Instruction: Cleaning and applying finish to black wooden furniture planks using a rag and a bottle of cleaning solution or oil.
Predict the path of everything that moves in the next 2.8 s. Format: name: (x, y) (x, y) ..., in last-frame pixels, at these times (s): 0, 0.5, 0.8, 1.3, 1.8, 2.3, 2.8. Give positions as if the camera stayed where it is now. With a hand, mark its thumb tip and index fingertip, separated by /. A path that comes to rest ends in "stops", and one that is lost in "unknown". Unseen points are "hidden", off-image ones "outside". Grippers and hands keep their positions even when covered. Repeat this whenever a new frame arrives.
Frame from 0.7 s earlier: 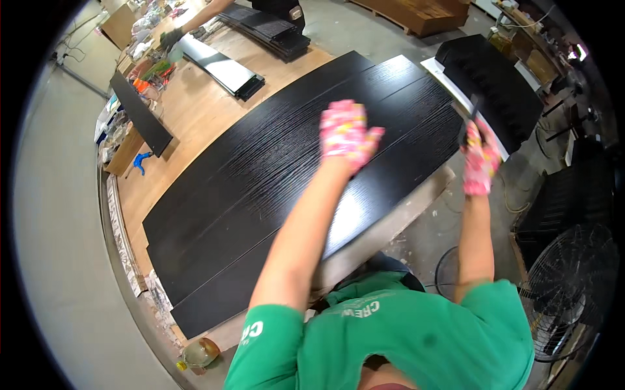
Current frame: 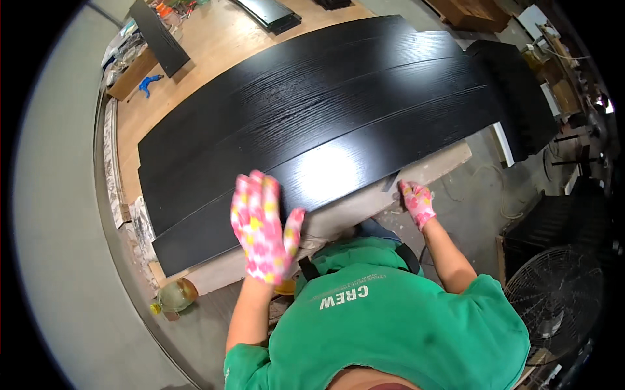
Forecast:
plastic bottle with yellow cap: (176, 296) (176, 296) (176, 296) (176, 296) (176, 294) (144, 284) (148, 250)
dirty beige rag: (311, 243) (311, 243) (311, 243) (258, 261) (284, 246) stops
left hand: (296, 207)/(275, 181) (444, 225)/(454, 202) (358, 236)/(361, 227) (184, 316)/(179, 333) (181, 287)/(176, 301) (159, 289)/(138, 282) (156, 263)/(139, 249)
right hand: (400, 183)/(398, 189) (452, 182)/(449, 179) (410, 187)/(409, 185) (297, 272)/(287, 266) (204, 236)/(189, 201) (399, 85)/(399, 66) (332, 129)/(319, 107)

